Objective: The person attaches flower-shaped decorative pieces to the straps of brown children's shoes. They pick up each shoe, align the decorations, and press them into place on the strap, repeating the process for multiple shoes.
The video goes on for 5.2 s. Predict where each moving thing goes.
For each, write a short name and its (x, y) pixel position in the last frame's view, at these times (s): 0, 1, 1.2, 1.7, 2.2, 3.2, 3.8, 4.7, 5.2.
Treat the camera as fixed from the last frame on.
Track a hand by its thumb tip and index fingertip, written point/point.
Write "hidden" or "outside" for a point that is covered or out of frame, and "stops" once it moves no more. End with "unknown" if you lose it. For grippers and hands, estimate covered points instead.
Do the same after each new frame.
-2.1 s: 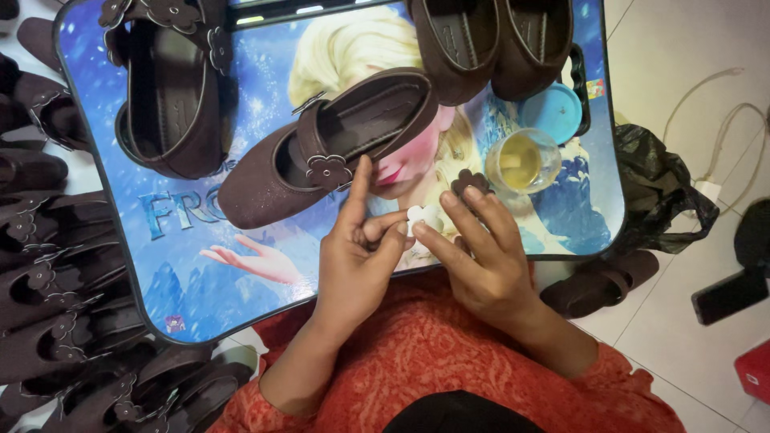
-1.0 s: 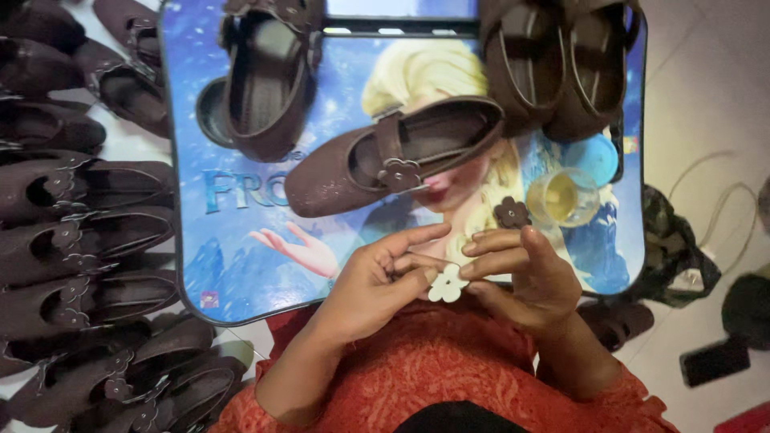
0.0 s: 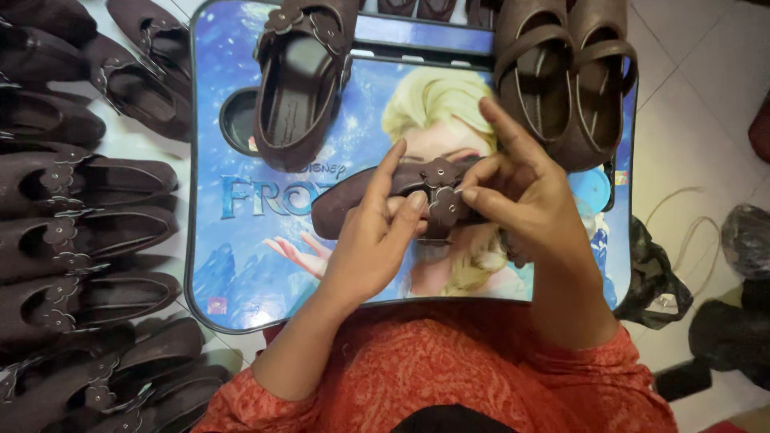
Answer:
brown strap shoe with flowers: (415, 195) (418, 208) (419, 209) (420, 208) (420, 207) (424, 204) (432, 186) (436, 181) (440, 184)
brown flower piece with white back: (443, 208) (443, 233) (445, 233) (447, 234) (446, 235) (445, 233) (453, 207) (460, 188) (459, 196)
left hand: (415, 200)/(394, 145) (441, 240)/(398, 165) (441, 241)/(400, 165) (443, 242)/(404, 164) (441, 242)/(403, 165) (441, 239)/(404, 160) (452, 208)/(427, 144) (462, 194)/(437, 134) (466, 202)/(441, 134)
right hand: (469, 196)/(487, 105) (459, 227)/(478, 136) (460, 232)/(496, 143) (461, 237)/(494, 153) (458, 237)/(490, 155) (456, 238)/(486, 158) (445, 240)/(509, 154) (498, 205)/(609, 138) (474, 176)/(501, 152)

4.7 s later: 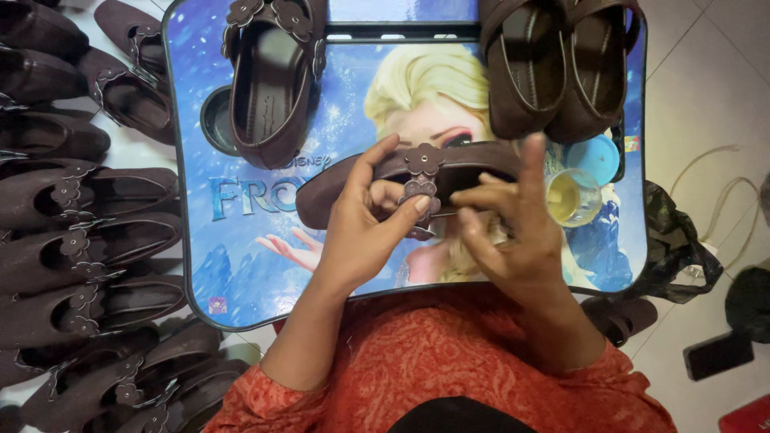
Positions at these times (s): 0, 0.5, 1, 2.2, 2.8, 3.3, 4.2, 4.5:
brown strap shoe with flowers: (411, 183) (412, 186) (410, 174) (404, 170) (403, 177) (405, 171) (428, 171) (461, 120)
brown flower piece with white back: (421, 196) (421, 204) (416, 203) (414, 211) (414, 213) (417, 205) (429, 204) (453, 138)
left hand: (422, 203)/(394, 142) (426, 210)/(398, 142) (414, 165)/(389, 112) (406, 191)/(370, 101) (404, 187)/(361, 106) (415, 204)/(368, 107) (293, 132)/(243, 82) (302, 152)/(271, 130)
right hand: (461, 210)/(553, 141) (429, 185)/(439, 166) (454, 170)/(518, 135) (402, 229)/(458, 130) (414, 228)/(462, 149) (432, 215)/(467, 166) (492, 220)/(536, 161) (497, 182)/(608, 119)

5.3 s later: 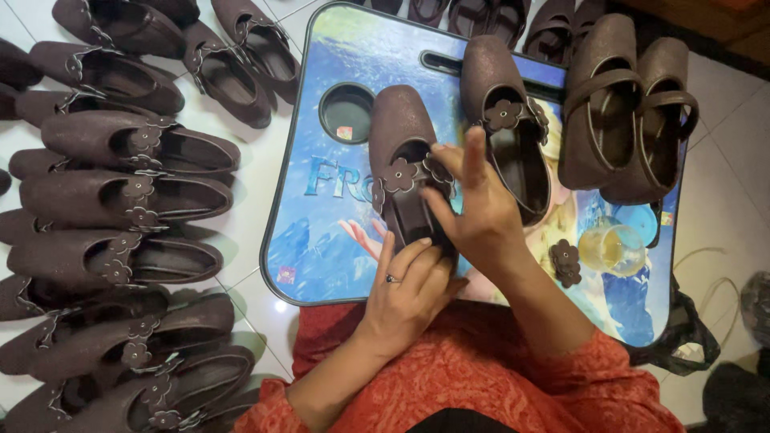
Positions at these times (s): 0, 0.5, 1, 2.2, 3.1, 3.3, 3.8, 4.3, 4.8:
brown strap shoe with flowers: (505, 126) (505, 126) (505, 126) (487, 79) (438, 91) (428, 98) (424, 101) (412, 114) (412, 114)
brown strap shoe with flowers: (409, 174) (404, 169) (402, 180) (354, 67) (351, 55) (341, 68) (347, 74) (368, 100) (368, 100)
brown flower piece with white back: (504, 154) (472, 136) (472, 136) (457, 83) hidden hidden hidden hidden hidden
left hand: (458, 282)/(451, 256) (452, 283)/(444, 261) (444, 284)/(436, 271) (367, 180)/(361, 157) (419, 102)/(415, 61) (409, 86)/(411, 74) (402, 80)/(409, 65) (499, 137)/(513, 89) (595, 228)/(591, 197)
right hand: (427, 190)/(489, 127) (424, 172)/(457, 120) (433, 196)/(500, 146) (435, 187)/(466, 122) (449, 263)/(468, 263) (495, 278)/(523, 278) (527, 294)/(556, 281) (590, 307)/(635, 294) (595, 327)/(696, 325)

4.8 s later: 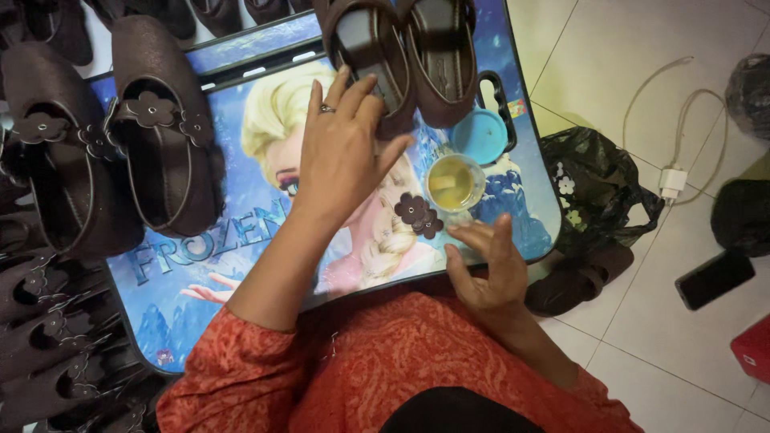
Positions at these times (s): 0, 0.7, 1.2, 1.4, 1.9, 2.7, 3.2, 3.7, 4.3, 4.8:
brown strap shoe: (367, 48) (300, 73) (293, 71) stops
brown flower piece with white back: hidden hidden hidden hidden hidden (345, 227) (323, 211) (319, 205) (361, 205) (355, 217)
brown flower piece with white back: hidden hidden hidden hidden (579, 199) (406, 216) stops
left hand: (406, 138)/(378, 109) (327, 181)/(312, 158) (401, 215)/(396, 187) (406, 216)/(398, 188) (414, 228)/(402, 192) (344, 240)/(346, 216) (326, 214)/(317, 193) (322, 210)/(315, 189) (348, 213)/(344, 176) (340, 230)/(334, 181)
right hand: (449, 246)/(506, 211) (616, 185)/(710, 172) (556, 170)/(604, 129) (550, 166)/(589, 117) (589, 204)/(601, 198) (436, 217)/(459, 183) (406, 212)/(437, 172) (418, 224)/(452, 186) (415, 244)/(406, 224) (376, 228)/(351, 210)

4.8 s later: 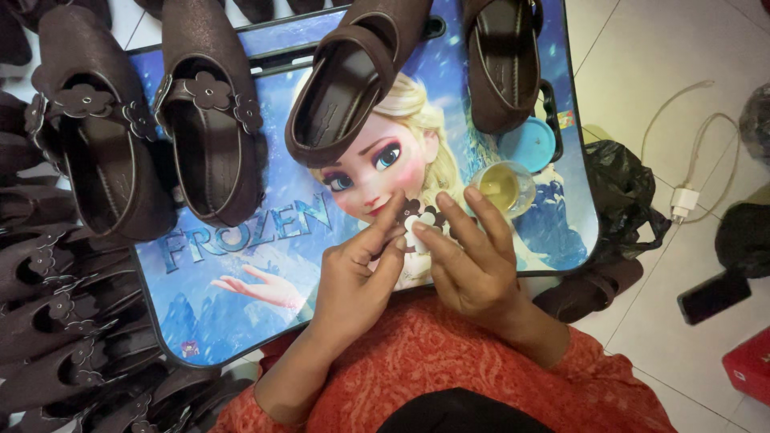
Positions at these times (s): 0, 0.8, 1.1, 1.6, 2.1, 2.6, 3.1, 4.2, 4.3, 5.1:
brown strap shoe: (355, 70) (355, 70) (355, 70) (355, 70) (355, 70) (358, 63) (378, 124) (351, 127) stops
brown flower piece with white back: (417, 232) (413, 235) (411, 235) (414, 242) (419, 250) (472, 155) (376, 167) (353, 163) stops
left hand: (400, 244)/(398, 193) (393, 242)/(375, 184) (391, 241)/(371, 183) (391, 242)/(385, 186) (406, 242)/(418, 190) (387, 89)/(370, 88) (365, 163)/(355, 142) (359, 175)/(353, 165) (359, 174)/(353, 167) (358, 168)/(350, 167)
right hand: (439, 245)/(419, 226) (441, 248)/(416, 230) (441, 249)/(418, 230) (451, 239)/(455, 222) (439, 251)/(504, 207) (491, 156)/(564, 40) (400, 161)/(401, 44) (382, 162)/(385, 55) (381, 162)/(385, 54) (377, 166)/(383, 57)

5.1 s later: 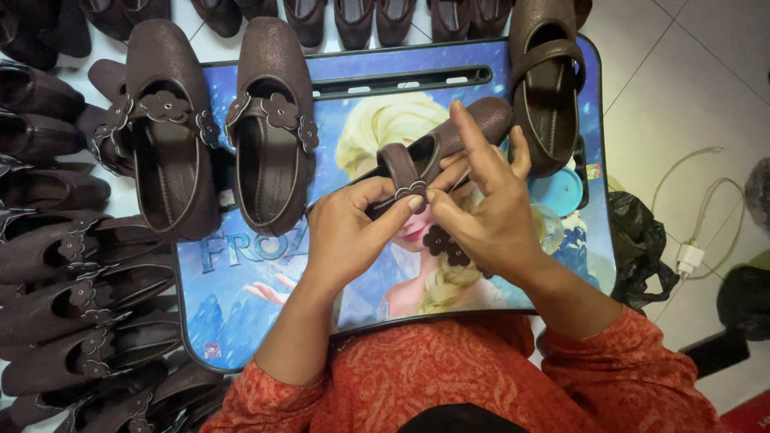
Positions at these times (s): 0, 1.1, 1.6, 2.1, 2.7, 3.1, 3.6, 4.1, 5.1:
brown strap shoe: (411, 166) (424, 161) (424, 168) (399, 146) (400, 145) (406, 150) stops
brown flower piece with white back: (411, 195) (414, 171) (425, 180) (427, 172) (427, 172) (427, 178) stops
left hand: (417, 201)/(405, 198) (426, 187)/(407, 174) (442, 180)/(400, 203) (435, 164)/(412, 175) (415, 177)/(411, 181) (481, 269)/(475, 261) (525, 296)/(514, 282) (501, 292)/(495, 283) (452, 298)/(422, 303)
right hand: (432, 200)/(458, 107) (485, 258)/(558, 186) (472, 290)/(484, 211) (472, 294)/(500, 215) (480, 297)/(508, 217) (476, 294)/(523, 216) (473, 306)/(520, 226) (488, 309)/(535, 227) (501, 285)/(545, 237)

